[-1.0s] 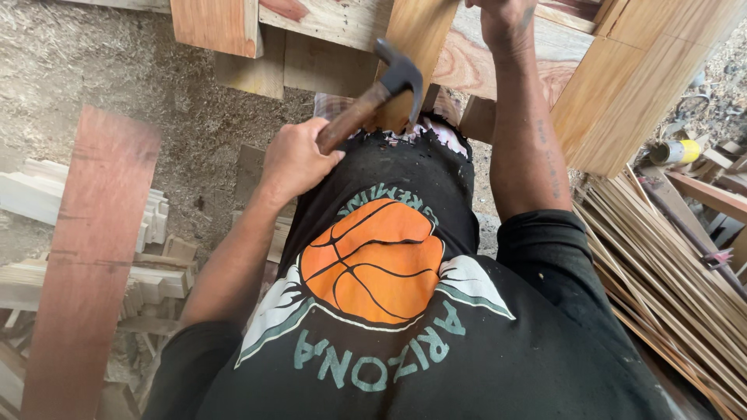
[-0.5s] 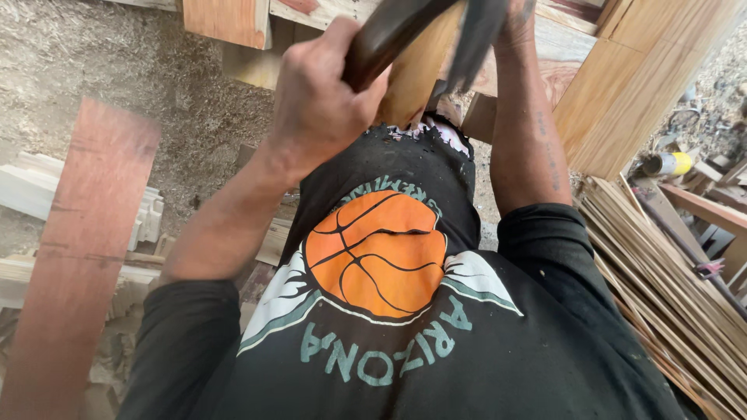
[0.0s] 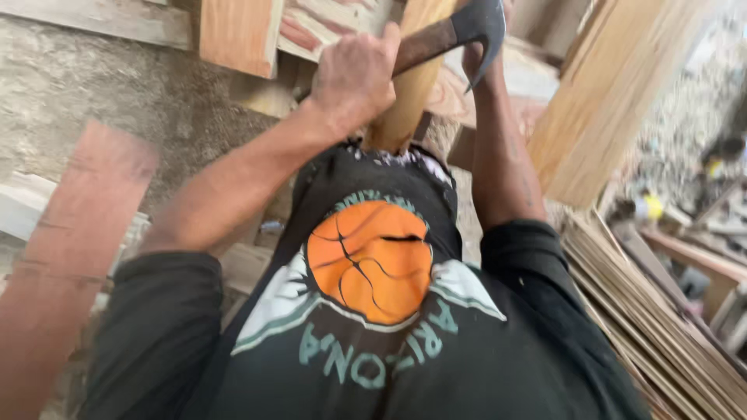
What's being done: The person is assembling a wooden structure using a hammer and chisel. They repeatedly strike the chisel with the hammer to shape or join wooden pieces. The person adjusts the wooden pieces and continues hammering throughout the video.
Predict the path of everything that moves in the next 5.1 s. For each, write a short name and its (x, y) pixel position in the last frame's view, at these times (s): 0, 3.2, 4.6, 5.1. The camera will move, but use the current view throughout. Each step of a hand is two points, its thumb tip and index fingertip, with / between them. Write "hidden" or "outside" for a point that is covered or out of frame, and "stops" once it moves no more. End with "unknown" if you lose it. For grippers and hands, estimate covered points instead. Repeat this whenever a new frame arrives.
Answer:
claw hammer with wooden handle: (438, 39) outside (330, 54) outside
chisel with dark green handle: hidden (461, 18) (497, 28) (474, 28)
left hand: (387, 61)/(390, 39) (412, 12)/outside (324, 105)/(309, 93) (428, 62)/(423, 40)
right hand: (472, 2)/outside outside/(458, 8) (494, 9)/(496, 18) outside

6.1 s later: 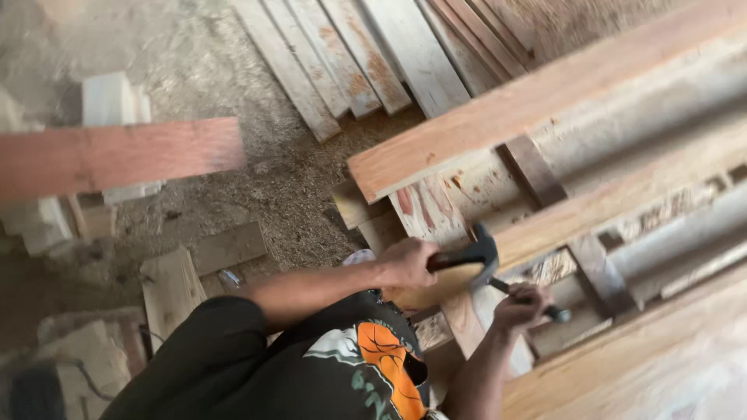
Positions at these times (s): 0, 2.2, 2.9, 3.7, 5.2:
claw hammer with wooden handle: (458, 257) hidden (450, 251) (445, 252) (484, 279)
chisel with dark green handle: (523, 299) (515, 284) (517, 303) (516, 307) hidden
right hand: (543, 284)/(523, 291) (518, 268)/(507, 274) (525, 292)/(523, 299) (512, 296)/(509, 306) (489, 266)/(489, 275)

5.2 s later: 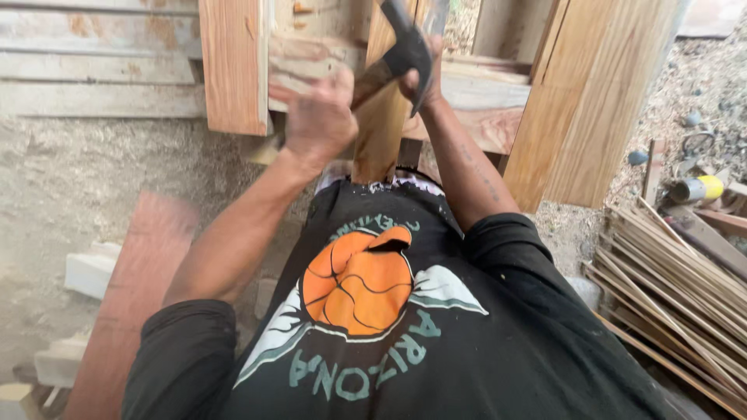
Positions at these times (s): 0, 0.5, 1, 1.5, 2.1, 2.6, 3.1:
claw hammer with wooden handle: (379, 72) (309, 125) (323, 116) (321, 74) (339, 36) stops
chisel with dark green handle: hidden (521, 54) (480, 64) (424, 29) hidden hidden (430, 28)
left hand: (338, 96)/(340, 81) (307, 162)/(301, 155) (316, 148)/(309, 143) (320, 113)/(311, 106) (330, 54)/(323, 45) unknown
right hand: (385, 45)/(398, 51) (550, 19)/(546, 38) (462, 44)/(470, 40) (415, 1)/(423, 27) (415, 19)/(408, 34) unknown

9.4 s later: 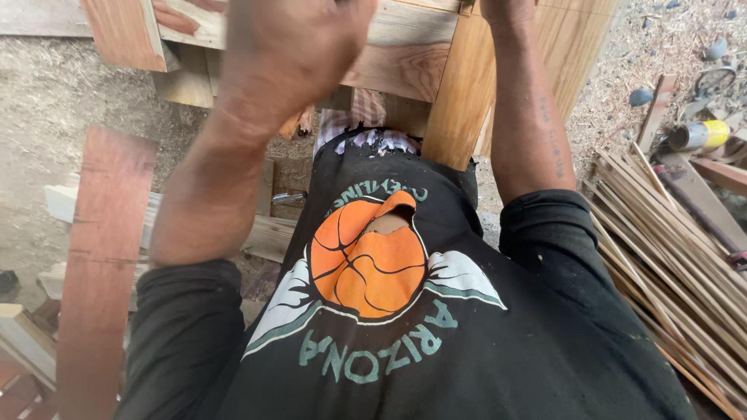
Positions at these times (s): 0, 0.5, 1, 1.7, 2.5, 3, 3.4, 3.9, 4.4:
claw hammer with wooden handle: hidden hidden hidden (338, 42) (277, 34) (244, 29) (380, 40) (346, 10) (146, 89)
chisel with dark green handle: hidden hidden outside outside (400, 17) (416, 6) (428, 18) (435, 14) (432, 0)

